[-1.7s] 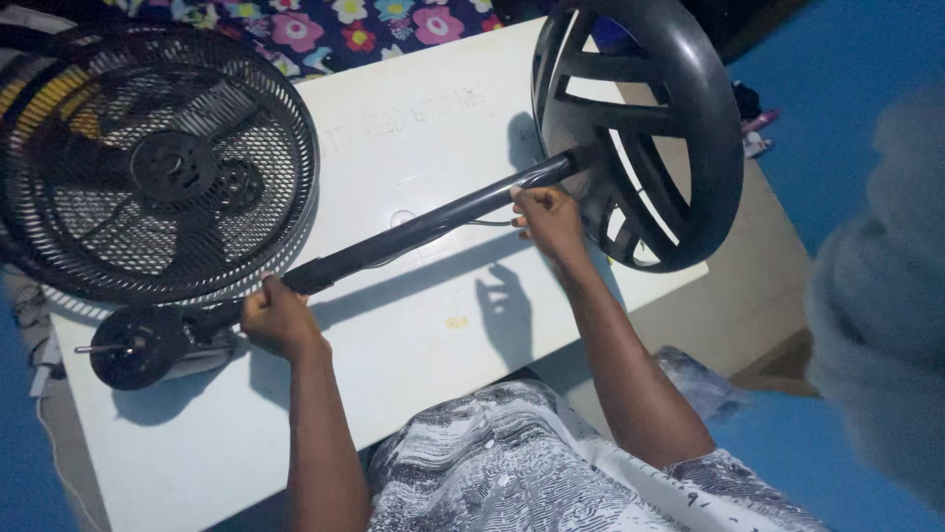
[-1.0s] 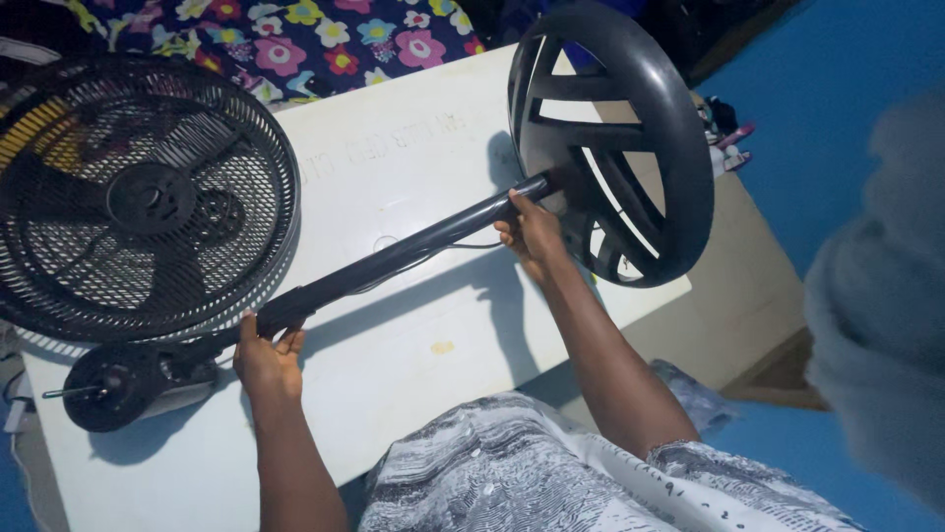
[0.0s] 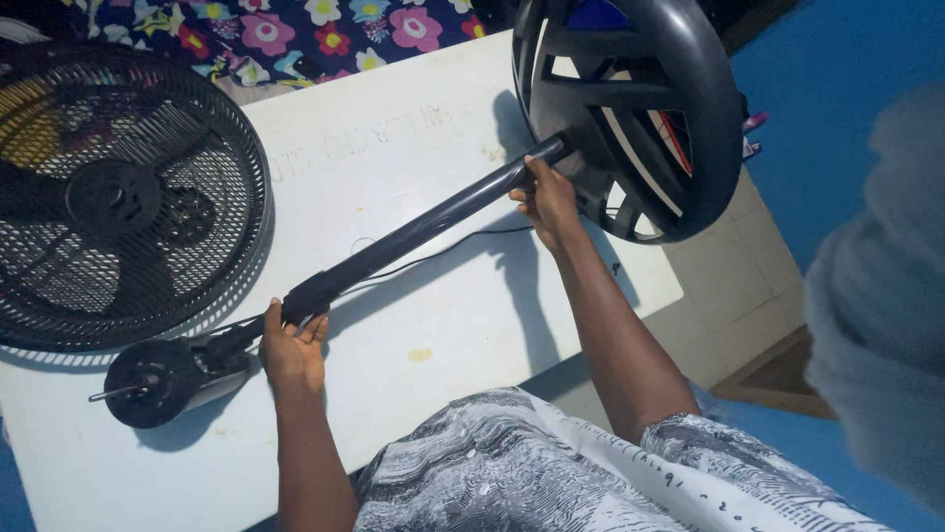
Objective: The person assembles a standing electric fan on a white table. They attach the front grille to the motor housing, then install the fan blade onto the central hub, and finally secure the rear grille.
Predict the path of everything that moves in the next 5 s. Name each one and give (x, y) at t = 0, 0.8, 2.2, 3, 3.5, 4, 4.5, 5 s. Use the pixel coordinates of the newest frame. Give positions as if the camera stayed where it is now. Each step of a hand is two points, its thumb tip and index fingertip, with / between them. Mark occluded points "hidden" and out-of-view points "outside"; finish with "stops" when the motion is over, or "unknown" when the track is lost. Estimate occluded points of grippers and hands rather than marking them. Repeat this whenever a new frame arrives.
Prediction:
black fan stand with motor and round base: (437, 222) (430, 223) (412, 231) stops
left hand: (272, 302)/(292, 304) (284, 304)/(300, 310) (310, 347)/(309, 337) (302, 403)/(301, 394) (256, 410)/(258, 399) (227, 368)/(228, 358) (248, 332)/(248, 321) (283, 322)/(278, 312)
right hand: (529, 160)/(524, 170) (506, 180)/(501, 191) (485, 234)/(486, 238) (485, 250)/(480, 254) (465, 258)/(460, 261) (437, 278)/(433, 277) (451, 264)/(445, 263) (500, 232)/(492, 234)

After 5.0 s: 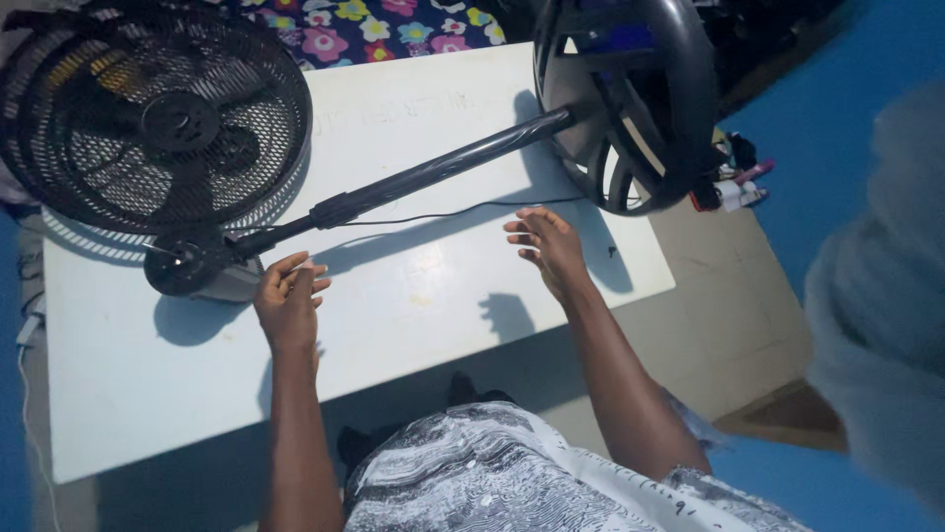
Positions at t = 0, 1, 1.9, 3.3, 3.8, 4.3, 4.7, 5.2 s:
black fan stand with motor and round base: (440, 168) (457, 189) (456, 200) (394, 222) stops
left hand: (309, 264)/(306, 256) (301, 243)/(322, 263) (310, 249)/(325, 261) (283, 283)/(270, 281) (171, 333)/(178, 325) (127, 331)/(136, 322) (141, 299)/(149, 288) (130, 301)/(133, 292)
right hand: (528, 214)/(520, 216) (522, 146)/(523, 157) (549, 149)/(547, 167) (533, 204)/(524, 214) (451, 227)/(450, 241) (398, 250)/(402, 257) (394, 248)/(396, 254) (339, 227)/(341, 233)

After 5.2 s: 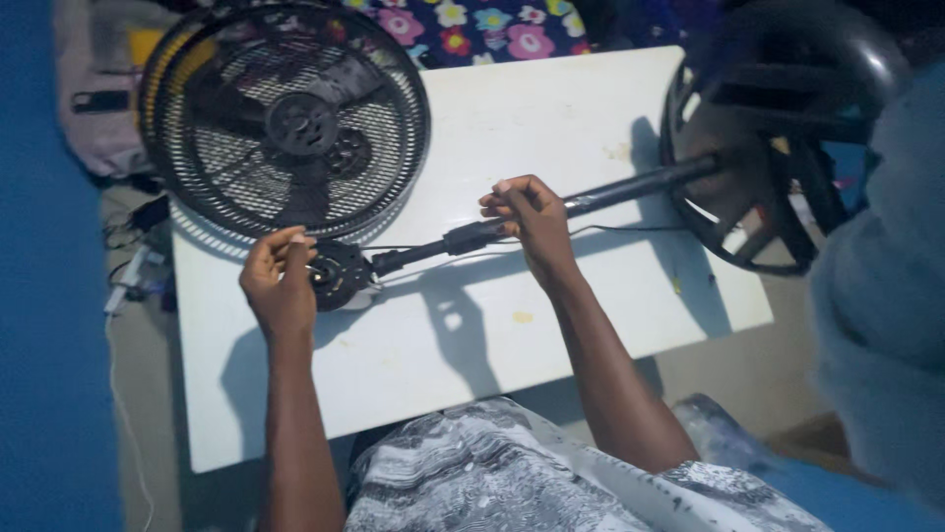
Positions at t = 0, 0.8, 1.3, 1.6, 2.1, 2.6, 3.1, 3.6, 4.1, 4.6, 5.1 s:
black rear fan grille with perforated hub: (301, 126) (305, 117) (314, 119) (321, 119) (278, 41) outside (291, 47) (310, 147) (329, 169) (355, 179) (348, 233)
left hand: (299, 236)/(299, 229) (275, 227)/(255, 237) (299, 233)/(290, 238) (301, 218)/(296, 216) (275, 182)/(252, 169) (243, 181)/(218, 149) (232, 237)/(223, 214) (73, 201)/(103, 201) (64, 205)/(135, 201) (200, 283)/(208, 260) (142, 300)/(156, 300)
right hand: (501, 185)/(497, 192) (479, 199)/(476, 204) (478, 204)/(478, 210) (487, 202)/(487, 206) (529, 192)/(528, 198) (508, 121)/(495, 112) (461, 183)/(463, 148) (493, 219)/(485, 193) (489, 264)/(487, 239) (508, 284)/(506, 258) (538, 249)/(521, 229)

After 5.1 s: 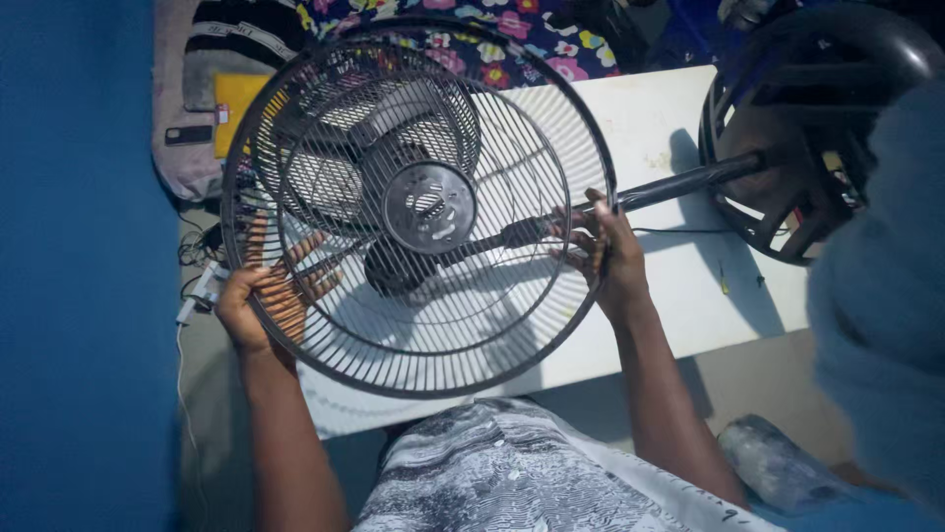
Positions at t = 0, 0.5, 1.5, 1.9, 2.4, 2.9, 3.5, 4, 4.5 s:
black rear fan grille with perforated hub: (428, 207) (392, 217) (399, 228) (404, 234) stops
left hand: (254, 264)/(265, 265) (227, 276)/(237, 239) (265, 287)/(277, 269) (276, 288)/(279, 275) (276, 280)/(277, 269) (273, 279)/(277, 271) (264, 280)/(266, 272) (257, 279)/(249, 261) (261, 287)/(254, 261)
right hand: (605, 215)/(586, 200) (544, 228)/(539, 207) (533, 248)/(536, 220) (530, 251)/(532, 225) (527, 258)/(528, 238) (528, 265)/(527, 238) (522, 251)/(522, 239) (529, 249)/(527, 241) (539, 253)/(532, 240)

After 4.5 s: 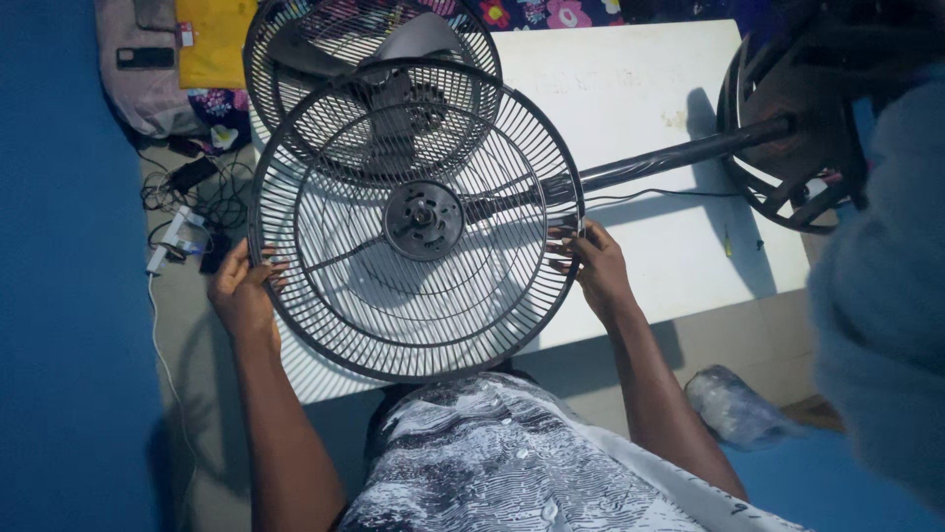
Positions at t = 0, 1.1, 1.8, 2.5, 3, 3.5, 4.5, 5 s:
black rear fan grille with perforated hub: (424, 220) (421, 208) (424, 206) (423, 218) (420, 218) (417, 210) (404, 206) (408, 202)
left hand: (268, 268)/(259, 238) (262, 232)/(252, 209) (264, 222)/(257, 196) (432, 249)/(397, 195) (431, 255)/(386, 200) (421, 248)/(379, 184) (411, 251)/(364, 188) (410, 247)/(371, 181)
right hand: (571, 240)/(563, 226) (564, 245)/(563, 231) (568, 229)/(594, 213) (438, 257)/(456, 194) (453, 251)/(456, 191) (446, 244)/(455, 188) (443, 228)/(439, 177) (437, 225)/(445, 176)

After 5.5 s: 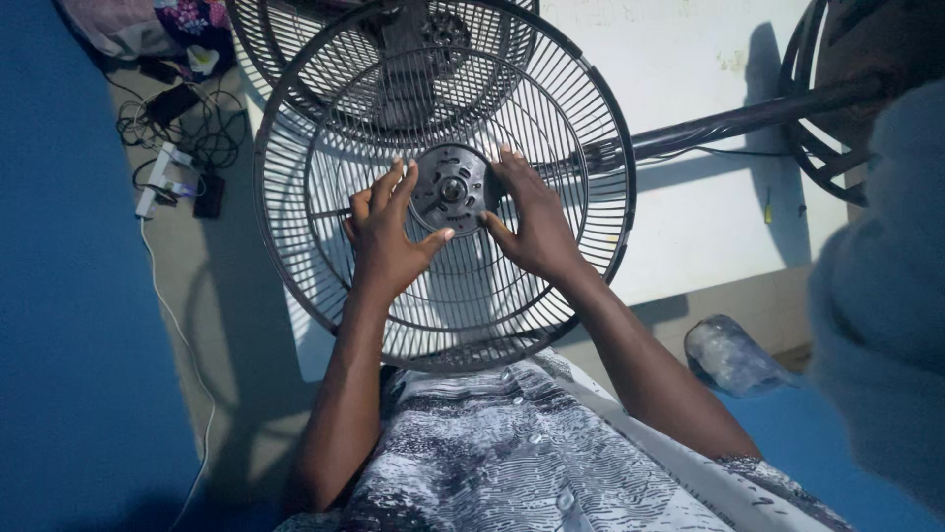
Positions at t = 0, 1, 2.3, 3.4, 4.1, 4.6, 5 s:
left hand: (452, 242)/(412, 166) (452, 244)/(412, 170) (451, 245)/(415, 180) (445, 248)/(430, 209) (443, 240)/(426, 203) (445, 238)/(430, 194) (444, 237)/(427, 194)
right hand: (485, 218)/(496, 165) (484, 221)/(493, 166) (482, 227)/(500, 164) (482, 249)/(477, 198) (478, 238)/(472, 193) (465, 244)/(467, 199) (469, 242)/(471, 196)

